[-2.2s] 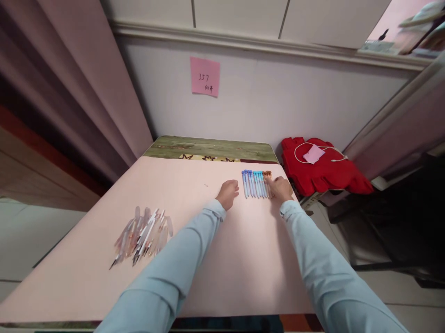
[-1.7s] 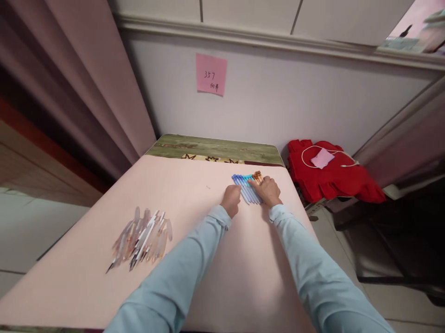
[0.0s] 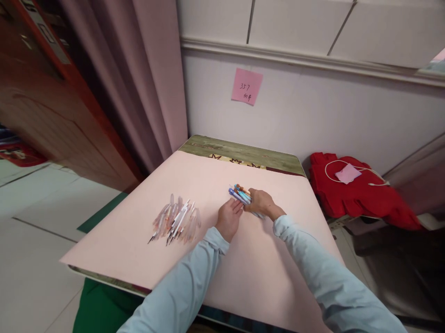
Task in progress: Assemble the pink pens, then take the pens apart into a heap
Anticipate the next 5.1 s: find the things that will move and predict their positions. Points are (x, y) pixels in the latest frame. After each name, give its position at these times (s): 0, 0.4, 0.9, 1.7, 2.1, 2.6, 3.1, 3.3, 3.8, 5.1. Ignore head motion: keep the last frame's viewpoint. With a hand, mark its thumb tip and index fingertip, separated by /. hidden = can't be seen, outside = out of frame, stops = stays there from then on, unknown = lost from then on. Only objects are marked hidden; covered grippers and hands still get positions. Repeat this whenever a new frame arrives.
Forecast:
bunch of blue and orange pens: (241, 196) (237, 195) (250, 179) (247, 174) (242, 176) (267, 188) (259, 189) (257, 190) (224, 199) (226, 212)
pile of pink pens: (176, 221) (176, 221) (176, 221) (176, 221) (176, 221) (176, 221) (176, 221) (176, 221) (176, 221) (169, 228)
left hand: (235, 198)/(239, 198) (239, 200)/(240, 199) (236, 225)/(238, 218) (236, 227)/(239, 221) (225, 195)/(219, 188) (243, 191)/(239, 180) (236, 182)/(236, 181) (235, 181)/(233, 173) (172, 196)/(171, 194) (170, 212)/(178, 203)
right hand: (247, 208)/(249, 198) (245, 207)/(245, 196) (243, 183)/(240, 180) (245, 175)/(242, 173) (240, 186)/(243, 179) (264, 185)/(266, 178) (254, 187)/(255, 182) (252, 188)/(253, 183) (228, 206)/(230, 197) (174, 220)/(182, 204)

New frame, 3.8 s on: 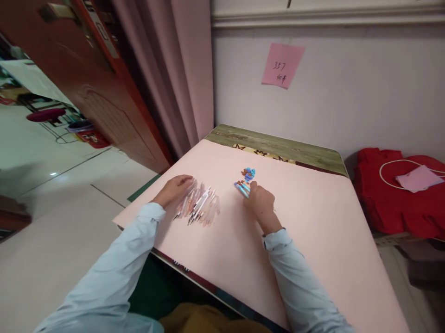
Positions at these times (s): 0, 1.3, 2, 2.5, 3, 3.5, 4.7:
bunch of blue and orange pens: (244, 190) (244, 203) (243, 195) (250, 194) (251, 195) (244, 199) (244, 199)
pile of pink pens: (198, 204) (190, 209) (187, 205) stops
light blue pen: hidden hidden hidden hidden (264, 178) (264, 182) (233, 170)
left hand: (194, 180)/(194, 178) (191, 195)/(200, 187) (217, 208)/(221, 207) (234, 192)/(234, 187) (238, 181)/(242, 181) (237, 171)/(239, 168) (235, 167)/(238, 167)
right hand: (248, 197)/(250, 188) (194, 202)/(203, 188) (234, 207)/(241, 206) (242, 200)/(248, 200) (268, 186)/(274, 180) (271, 188)/(272, 190) (239, 172)/(238, 185)

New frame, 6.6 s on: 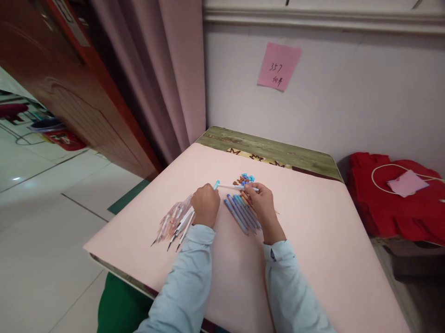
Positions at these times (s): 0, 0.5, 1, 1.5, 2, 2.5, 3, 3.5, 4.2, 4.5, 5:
light blue pen: (216, 185) hidden hidden hidden (207, 185) (205, 186) (201, 182) (210, 191) hidden hidden hidden
orange pen: hidden hidden hidden (272, 207) (266, 200) (265, 192) (254, 179) (236, 189) (227, 190) (218, 195) (221, 192)
translucent blue pen barrel: (248, 189) (248, 186) (238, 188) (235, 188) (230, 185) stops
thin white pen refill: (228, 187) (216, 184) (199, 180) hidden hidden hidden hidden hidden hidden (199, 188) (199, 188)
left hand: (215, 192)/(211, 194) (223, 192)/(222, 180) (215, 191)/(217, 185) (216, 191)/(220, 188) (200, 193)/(201, 187) (196, 194)/(198, 184) (201, 187)/(198, 188) (205, 194)/(207, 188) (218, 177)/(222, 177) (219, 187)/(219, 187) (220, 187)/(222, 186)
right hand: (245, 185)/(246, 187) (248, 185)/(247, 184) (245, 190)/(242, 187) (241, 193)/(239, 186) (270, 195)/(270, 198) (273, 200)/(272, 201) (257, 187)/(255, 188) (242, 191)/(241, 191) (227, 189)/(223, 194) (220, 198)/(219, 209) (225, 188)/(226, 202)

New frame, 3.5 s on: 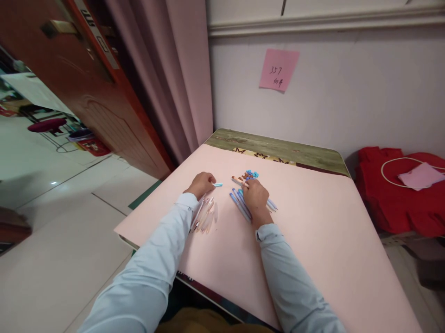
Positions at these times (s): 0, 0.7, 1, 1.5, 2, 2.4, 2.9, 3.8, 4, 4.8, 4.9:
light blue pen: (217, 185) hidden hidden hidden hidden (211, 177) stops
orange pen: (240, 182) (230, 181) (222, 185) (225, 182) (223, 182) (238, 172) (267, 166) (227, 183) (225, 186) (222, 185) (221, 185)
thin white pen refill: hidden hidden (205, 175) (205, 175) (205, 175) (207, 172) (209, 171) (205, 165) stops
left hand: (212, 188)/(214, 183) (222, 170)/(227, 171) (223, 178)/(224, 179) (224, 178)/(227, 178) (226, 179)/(228, 180) (217, 170)/(217, 171) (200, 170)/(200, 170) (227, 180)/(234, 181) (226, 184)/(231, 184) (223, 181)/(223, 183) (224, 181)/(224, 183)
right hand: (245, 185)/(245, 185) (230, 180)/(227, 186) (224, 187)/(224, 198) (229, 180)/(230, 193) (228, 180)/(227, 194) (242, 175)/(238, 186) (270, 170)/(263, 178) (231, 186)/(229, 197) (228, 189)/(225, 199) (222, 194)/(227, 199) (226, 191)/(225, 199)

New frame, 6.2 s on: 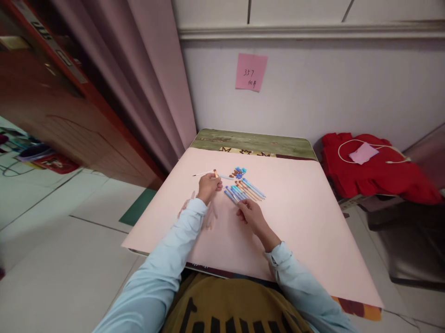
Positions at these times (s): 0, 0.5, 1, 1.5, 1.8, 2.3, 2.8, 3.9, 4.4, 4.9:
orange pen: (216, 175) (213, 171) (197, 177) (197, 180) stops
periwinkle blue pen: hidden hidden hidden hidden hidden hidden (251, 186) (245, 185) (229, 184) (232, 183)
thin white pen refill: (233, 201) (220, 191) (219, 194) (215, 198) (215, 197) (219, 183) stops
left hand: (223, 178)/(220, 177) (214, 177)/(215, 175) (202, 180)/(203, 178) (208, 178)/(207, 172) (208, 182)/(208, 177) (205, 179)/(208, 175) (201, 178)/(203, 175) (203, 185)/(205, 176) (203, 178)/(206, 176) (209, 178)/(210, 175)
right hand: (237, 203)/(239, 206) (230, 196)/(229, 193) (229, 197)/(232, 198) (235, 202)/(239, 205) (226, 202)/(228, 207) (226, 192)/(224, 190) (259, 191)/(259, 191) (236, 190)/(239, 192) (230, 192)/(233, 192) (232, 190)/(235, 191)

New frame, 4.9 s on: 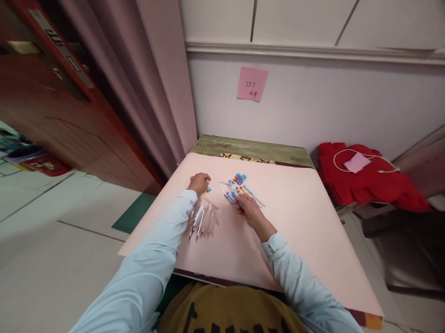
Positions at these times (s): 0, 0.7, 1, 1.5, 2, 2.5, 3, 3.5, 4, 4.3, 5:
periwinkle blue pen: (234, 189) (221, 192) (218, 192) (220, 191) (227, 191) (227, 194) (221, 183) (215, 181) (217, 193) (218, 194) hidden
light blue pen: hidden hidden hidden hidden hidden hidden (256, 196) (256, 196) (256, 196) (248, 190) (231, 195)
left hand: (210, 184)/(211, 181) (220, 190)/(224, 189) (222, 191)/(222, 193) (223, 189)/(222, 191) (232, 190)/(231, 195) (233, 189)/(231, 196) (226, 187)/(223, 190) (217, 186)/(216, 184) (216, 190)/(213, 190) (207, 191)/(208, 194) (232, 191)/(233, 191)
right hand: (235, 196)/(238, 197) (224, 195)/(225, 204) (220, 199)/(222, 208) (224, 197)/(225, 205) (230, 199)/(232, 207) (231, 203)/(234, 209) (236, 205)/(238, 212) (237, 198)/(239, 198) (227, 193)/(227, 192) (254, 195)/(253, 195) (233, 197)/(233, 203)

